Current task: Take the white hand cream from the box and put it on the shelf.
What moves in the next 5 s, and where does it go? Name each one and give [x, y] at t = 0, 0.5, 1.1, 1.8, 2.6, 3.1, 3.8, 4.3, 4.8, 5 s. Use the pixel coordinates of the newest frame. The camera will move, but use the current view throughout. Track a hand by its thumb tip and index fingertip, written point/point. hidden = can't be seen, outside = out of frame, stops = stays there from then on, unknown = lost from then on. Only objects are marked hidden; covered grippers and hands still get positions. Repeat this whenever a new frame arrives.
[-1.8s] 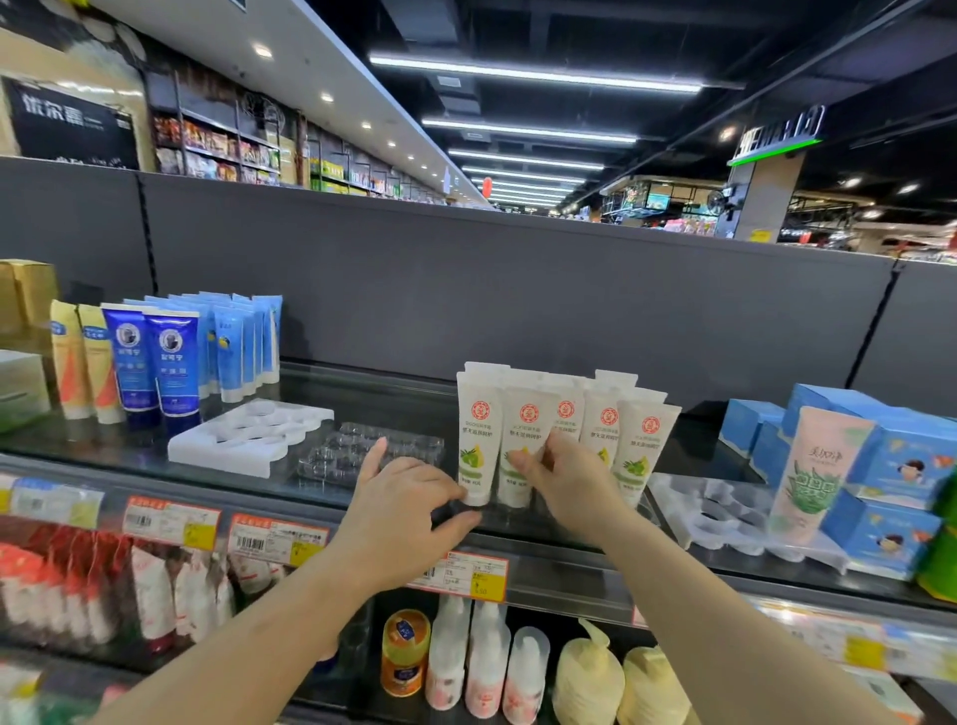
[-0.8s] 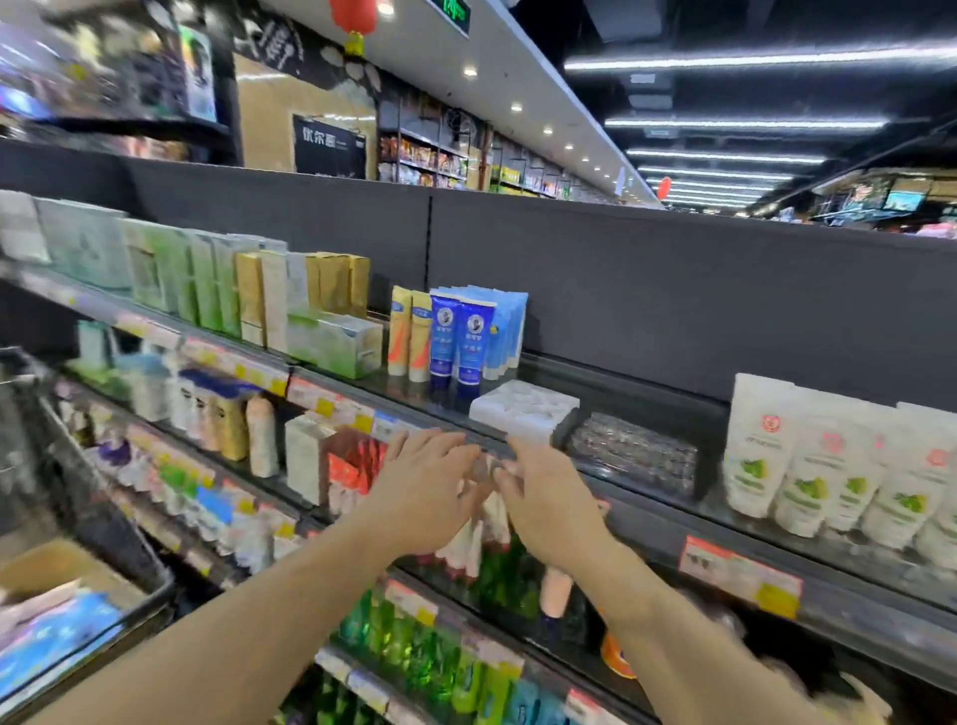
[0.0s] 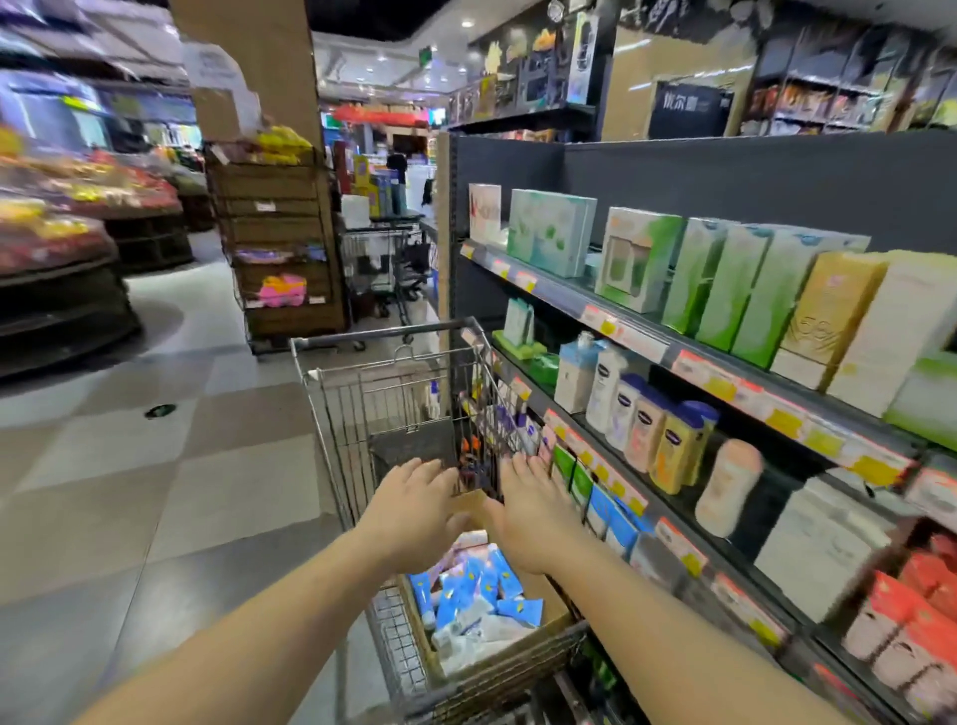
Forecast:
white hand cream tube with green fruit print: hidden hidden hidden hidden [488, 555] [512, 559] [520, 571] [515, 548] [526, 501] [536, 497]
white hand cream tube with green fruit print: hidden hidden hidden hidden hidden hidden [468, 632] [442, 597] [479, 516] [512, 497]
left hand: [472, 504]/[458, 456] [475, 445]/[464, 419] [466, 499]/[467, 491] [469, 590]/[474, 584] [474, 575]/[464, 576] [469, 616]/[452, 622] [461, 635]/[451, 637] [439, 597]/[426, 606] [473, 524]/[476, 521] [503, 517]/[507, 512]
right hand: [486, 489]/[503, 449] [487, 451]/[501, 429] [509, 511]/[533, 510] [513, 599]/[531, 597] [505, 582]/[510, 590] [511, 571]/[509, 573] [518, 585]/[517, 588] [514, 561]/[515, 567] [530, 515]/[532, 519] [542, 509]/[545, 516]

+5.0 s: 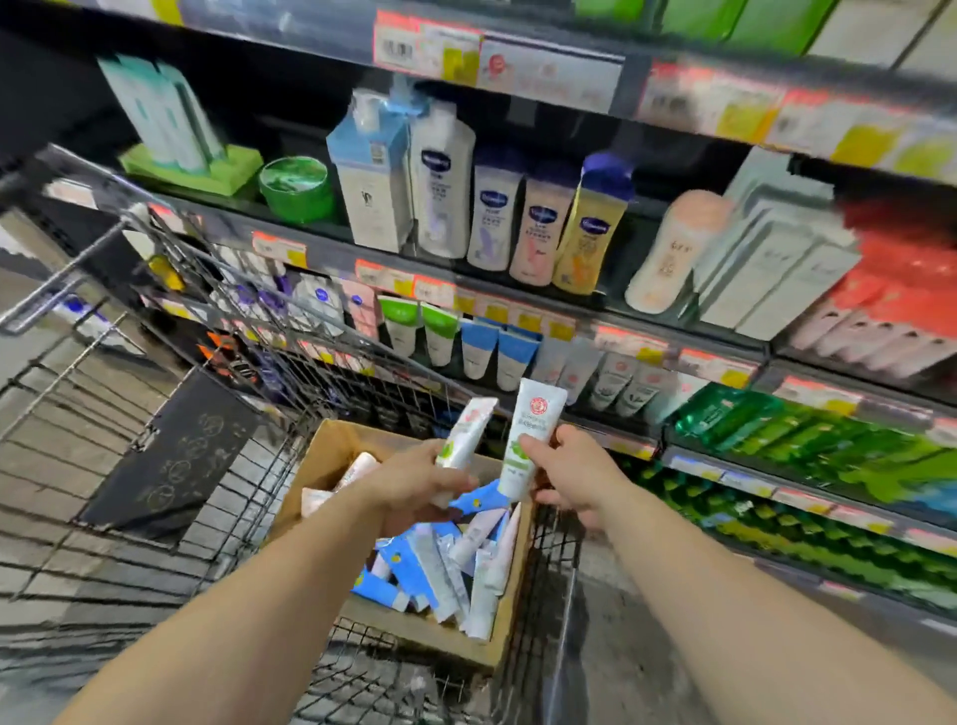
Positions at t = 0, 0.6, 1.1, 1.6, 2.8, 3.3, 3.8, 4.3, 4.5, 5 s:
white hand cream tube with green fruit print: [528, 437] outside outside outside outside outside stops
white hand cream tube with green fruit print: [462, 442] outside outside outside outside outside outside outside outside outside
left hand: [478, 483]/[468, 466] outside outside outside outside outside outside outside outside outside
right hand: [520, 433]/[524, 435] outside outside outside outside outside outside outside outside outside

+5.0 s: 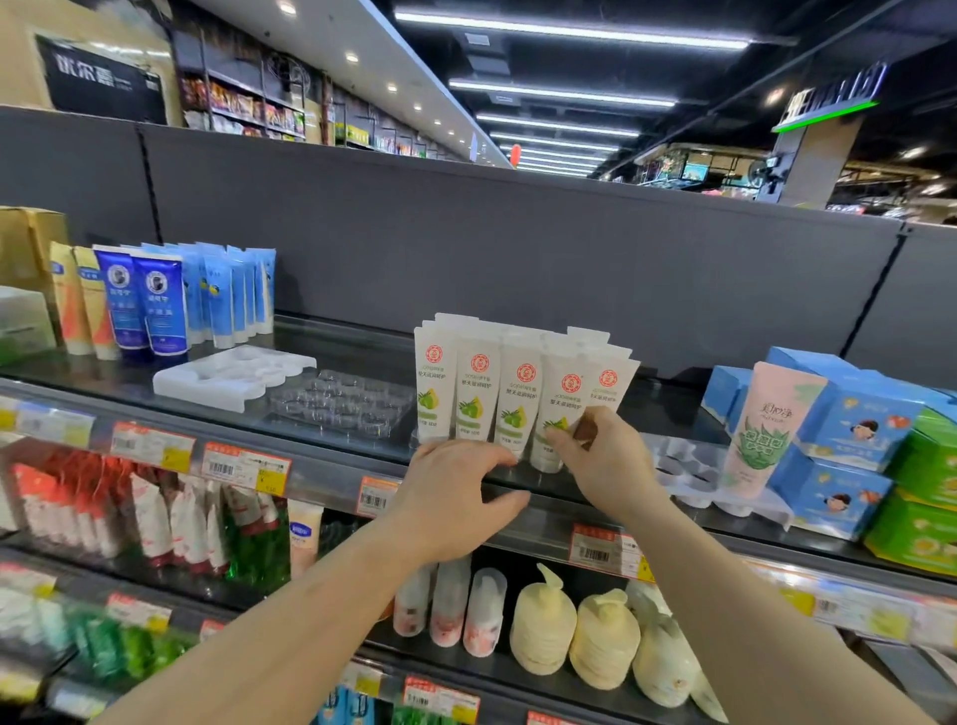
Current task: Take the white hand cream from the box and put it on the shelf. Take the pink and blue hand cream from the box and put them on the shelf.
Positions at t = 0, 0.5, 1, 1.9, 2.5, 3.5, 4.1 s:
left hand: [528, 483]/[521, 442] [284, 497]/[287, 459] outside outside outside outside outside
right hand: [550, 426]/[564, 421] [340, 459]/[348, 451] outside outside outside outside outside

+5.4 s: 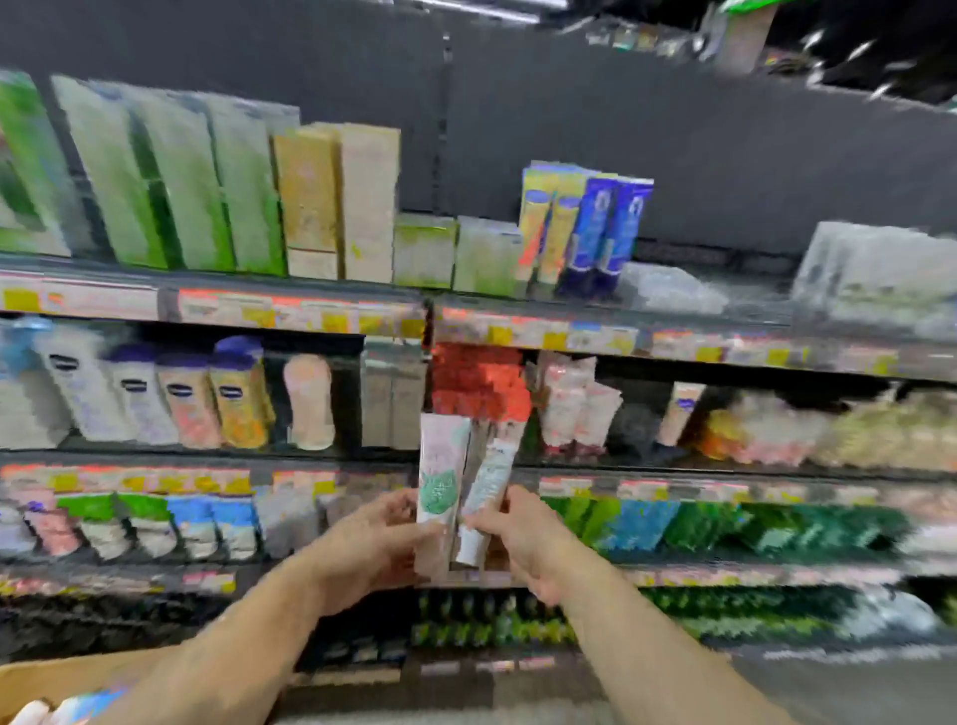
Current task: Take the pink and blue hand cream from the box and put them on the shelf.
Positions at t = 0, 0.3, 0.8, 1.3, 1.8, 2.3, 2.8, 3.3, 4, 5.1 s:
white hand cream tube with green fruit print: [489, 490] [893, 508] outside outside outside outside outside outside outside outside
pink hand cream tube with aloe print: [440, 490] [808, 485] outside outside outside outside outside outside outside outside
left hand: [452, 537]/[450, 511] [822, 526]/[789, 503] outside outside outside outside outside outside outside outside
right hand: [466, 527]/[464, 509] [818, 509]/[807, 488] outside outside outside outside outside outside/[953, 292] outside outside

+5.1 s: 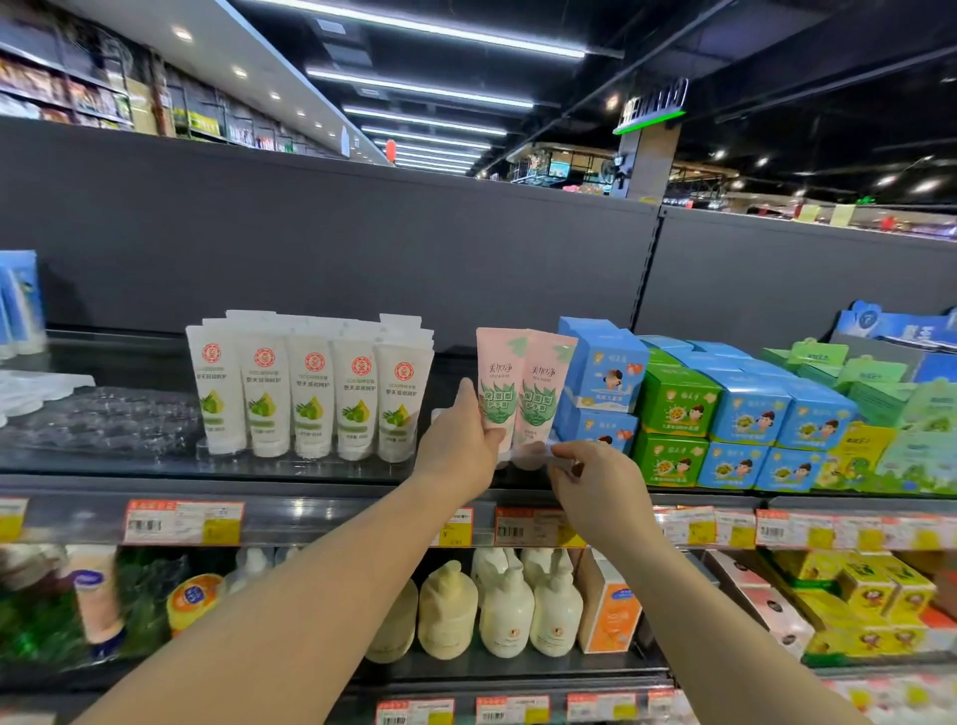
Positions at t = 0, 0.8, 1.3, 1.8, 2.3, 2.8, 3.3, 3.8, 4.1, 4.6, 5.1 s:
left hand: [501, 427]/[489, 397] [147, 515]/[161, 463] unknown
right hand: [555, 457]/[548, 441] [174, 511]/[173, 500] unknown

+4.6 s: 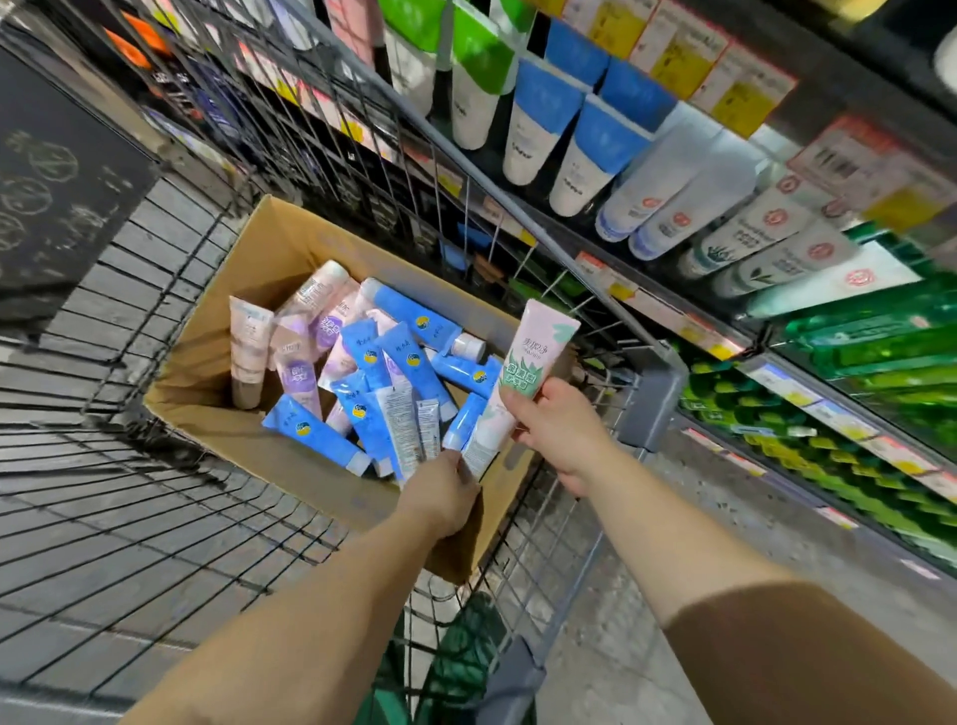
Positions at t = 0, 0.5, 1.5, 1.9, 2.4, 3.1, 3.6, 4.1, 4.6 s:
pink hand cream tube with aloe print: [520, 381] [509, 384] [517, 355] outside hidden hidden hidden hidden hidden
blue hand cream tube with yellow logo: [464, 423] [464, 423] [531, 400] outside hidden hidden hidden hidden hidden
left hand: [471, 474]/[465, 473] [444, 450]/[418, 436] [577, 438]/[535, 392] outside/[907, 597] unknown
right hand: [500, 385]/[502, 385] [488, 395]/[489, 389] [534, 435]/[517, 392] [915, 698]/[914, 683] unknown

